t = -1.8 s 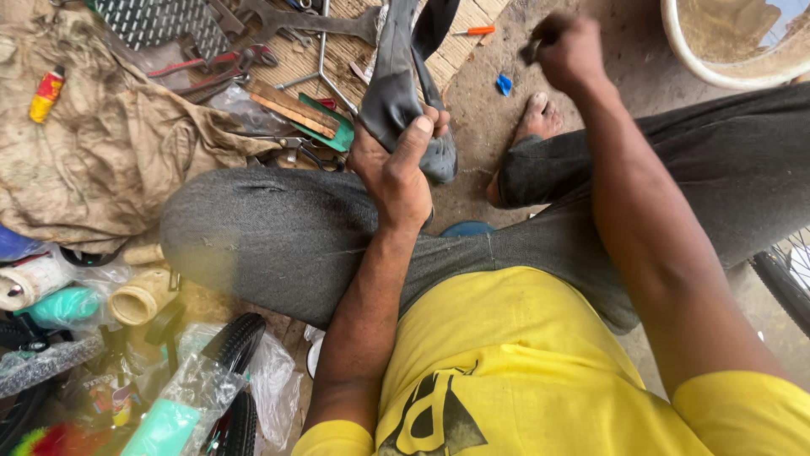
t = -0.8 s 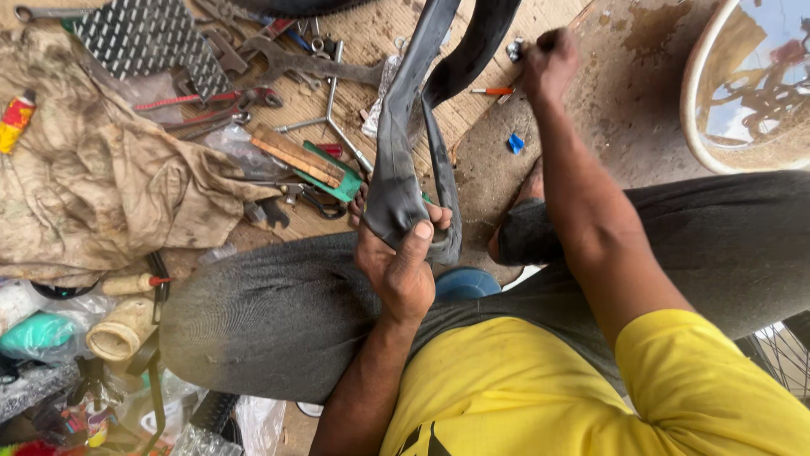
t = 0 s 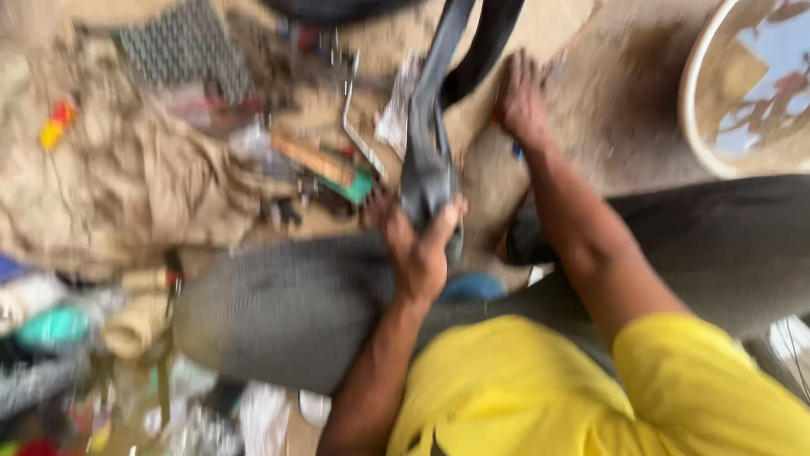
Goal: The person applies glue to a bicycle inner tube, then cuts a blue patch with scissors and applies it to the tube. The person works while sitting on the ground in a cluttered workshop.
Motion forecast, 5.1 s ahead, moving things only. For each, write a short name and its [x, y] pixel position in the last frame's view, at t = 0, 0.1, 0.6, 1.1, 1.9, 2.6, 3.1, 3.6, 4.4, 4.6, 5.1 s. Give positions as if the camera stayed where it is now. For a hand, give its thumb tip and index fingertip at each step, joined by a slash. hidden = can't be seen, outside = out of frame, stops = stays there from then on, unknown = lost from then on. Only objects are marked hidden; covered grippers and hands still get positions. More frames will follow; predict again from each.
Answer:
black bicycle inner tube: [428, 171] [426, 175] [436, 193] [447, 191] [375, 207] [523, 221] stops
small silver foil square: [544, 35] [544, 33] [540, 19] stops
large metal scissors: [312, 192] [312, 192] [312, 192] [312, 192] [312, 192] [314, 171] [313, 178] [323, 204] outside outside outside
blue patch sheet: hidden hidden hidden hidden hidden hidden hidden hidden [745, 361] [747, 282] outside
dirty beige rag: [114, 171] [114, 171] [114, 171] [114, 171] [114, 171] [163, 215] [112, 202] stops
left hand: [449, 200]/[450, 183] [449, 207]/[447, 191] [457, 188]/[446, 168] [444, 193]/[404, 153] [183, 243]/[168, 240] [251, 143]/[246, 143] [278, 81]/[234, 61] [184, 69]/[162, 77] [616, 385]/[611, 414] [689, 315]/[706, 322] [582, 160]/[540, 141]
right hand: [519, 96]/[519, 47] [504, 89]/[519, 54] [519, 86]/[516, 71] [477, 84]/[471, 79] [406, 133]/[399, 126] [360, 192]/[344, 173] [349, 193]/[338, 181] [384, 213]/[341, 188] [695, 278]/[646, 214] [738, 334]/[722, 219] outside

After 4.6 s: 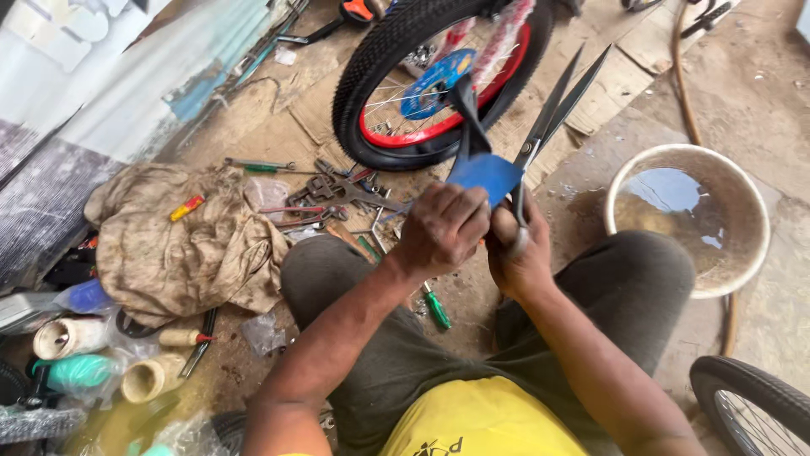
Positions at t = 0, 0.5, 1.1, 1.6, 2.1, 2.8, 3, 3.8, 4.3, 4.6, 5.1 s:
large metal scissors: [525, 155] [611, 151] [560, 151] [528, 142] [508, 148] [536, 131] [571, 124] [559, 119] [559, 111] [548, 115] [548, 115]
blue patch sheet: [487, 177] [524, 160] [453, 162] [421, 139] [429, 166] [465, 152] [500, 141] [498, 136] [493, 138] [492, 140] [487, 140]
left hand: [486, 217]/[484, 207] [444, 182]/[439, 198] [387, 168]/[385, 156] [369, 147]/[370, 145] [401, 150]/[400, 161] [425, 153]/[440, 146] [471, 193]/[471, 187] [466, 182]/[470, 168] [466, 173]/[462, 180] [427, 155]/[455, 172] [459, 176]/[463, 162]
right hand: [502, 212]/[496, 180] [552, 177]/[552, 151] [504, 185]/[517, 165] [474, 189]/[493, 168] [475, 207]/[503, 159] [486, 184]/[506, 148] [514, 172]/[539, 138] [508, 173]/[534, 134] stops

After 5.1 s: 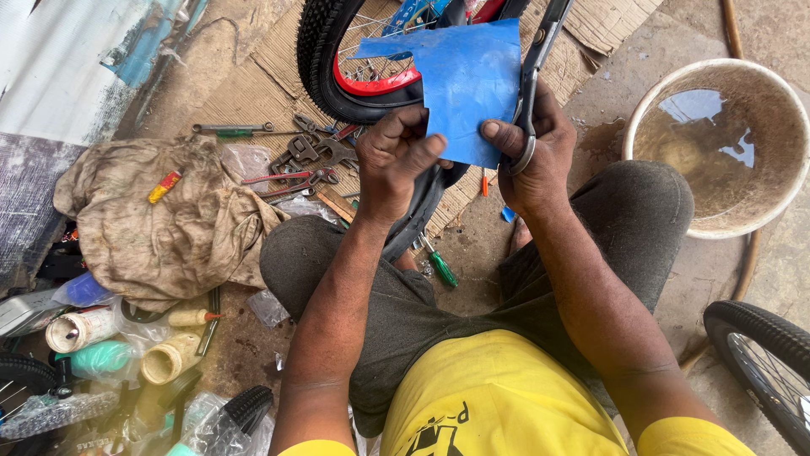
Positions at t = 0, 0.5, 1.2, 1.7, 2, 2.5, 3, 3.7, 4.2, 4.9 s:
large metal scissors: [537, 57] [512, 66] [514, 68] [511, 68] [532, 56] [526, 58] [556, 83] [422, 191] stops
blue patch sheet: [467, 89] [453, 94] [448, 100] [432, 124] [437, 122] [438, 127] [411, 117] [353, 91] [382, 100] [386, 102]
left hand: [438, 139]/[442, 119] [427, 141]/[423, 108] [449, 155]/[443, 127] [421, 143]/[418, 125] [426, 133]/[418, 143] [355, 105]/[369, 156] [353, 106]/[366, 115] [332, 114]/[342, 109] [356, 117]/[364, 113] [360, 117]/[366, 114]
right hand: [490, 125]/[517, 72] [491, 130]/[485, 90] [477, 142]/[483, 88] [484, 146]/[486, 93] [494, 128]/[510, 75] [488, 130]/[506, 76] [502, 119]/[573, 46] [450, 267]/[432, 204] [442, 262]/[429, 194] [441, 265]/[426, 196]

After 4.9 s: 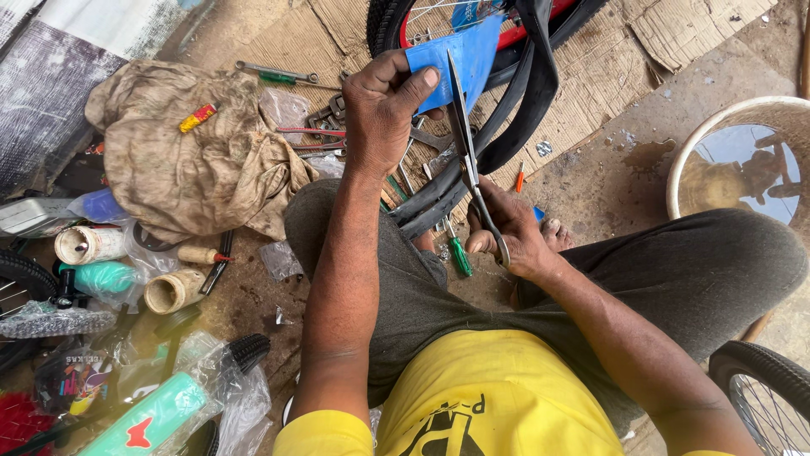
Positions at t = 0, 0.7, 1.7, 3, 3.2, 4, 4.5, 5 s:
large metal scissors: [468, 167] [465, 167] [472, 170] [456, 153] [454, 154] [474, 154] stops
blue patch sheet: [462, 63] [449, 59] [423, 86] [433, 104] [418, 128] [427, 133] stops
small blue patch: hidden hidden hidden hidden [392, 83] [413, 73] [421, 87] [422, 89]
left hand: [431, 74]/[435, 72] [439, 85]/[430, 52] [399, 59]/[384, 26] [411, 85]/[405, 78] [404, 87]/[390, 64] [409, 77]/[410, 62] [421, 85]/[421, 70] [422, 86]/[424, 74]
right hand: [472, 250]/[468, 176] [462, 242]/[466, 173] [507, 225]/[470, 176] [472, 229]/[461, 160] [460, 227]/[458, 158] [491, 231]/[477, 151] [484, 227]/[478, 151] [473, 229]/[476, 151]

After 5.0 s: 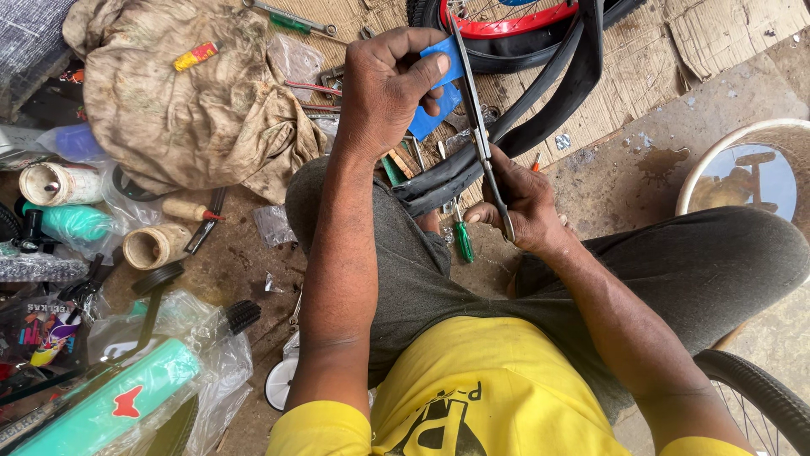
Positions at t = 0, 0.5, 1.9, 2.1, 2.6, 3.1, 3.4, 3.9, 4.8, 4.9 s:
small blue patch: [442, 61] [445, 55] [451, 63] [445, 64] [454, 67] [447, 67] [446, 65] [439, 67] [446, 79] [443, 79]
left hand: [443, 57]/[447, 43] [444, 54]/[447, 41] [454, 62]/[456, 46] [451, 63]/[452, 38] [457, 69]/[454, 31] [451, 62]/[448, 47] [453, 60]/[453, 40] [446, 62]/[435, 43] [449, 79]/[443, 28] [447, 77]/[442, 26]
right hand: [468, 221]/[484, 139] [483, 220]/[482, 138] [463, 214]/[480, 138] [483, 211]/[492, 129] [476, 221]/[487, 133] [483, 220]/[480, 137] [480, 220]/[479, 137] stops

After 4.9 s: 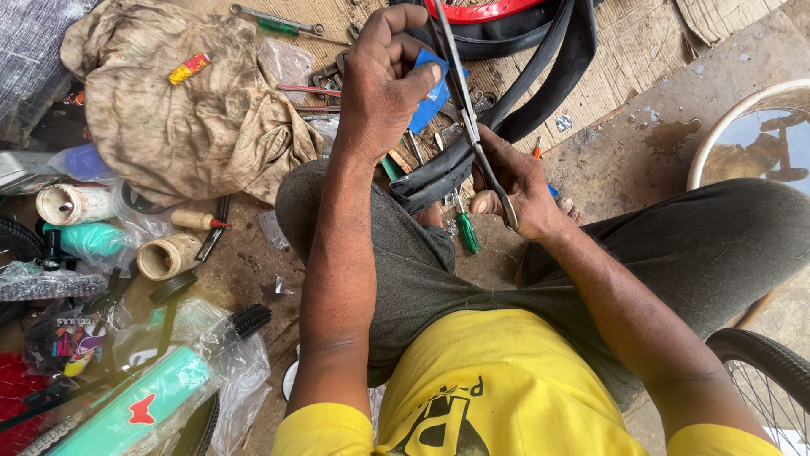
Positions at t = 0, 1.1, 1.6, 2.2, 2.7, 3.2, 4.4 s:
large metal scissors: [471, 124] [477, 126] [475, 127] [486, 126] [488, 128] [507, 115] [465, 125]
small blue patch: [430, 70] [436, 64] [433, 66] [451, 65] [450, 66] [443, 57] [422, 47]
left hand: [433, 68]/[423, 16] [444, 64]/[445, 44] [440, 64]/[442, 52] [450, 65]/[445, 35] [449, 65]/[445, 36] [441, 51]/[438, 37] [401, 34]/[410, 38]
right hand: [474, 210]/[475, 125] [467, 215]/[478, 121] [464, 211]/[478, 125] [476, 206]/[484, 118] [473, 213]/[483, 118] [483, 191]/[497, 114] [436, 188]/[462, 131]

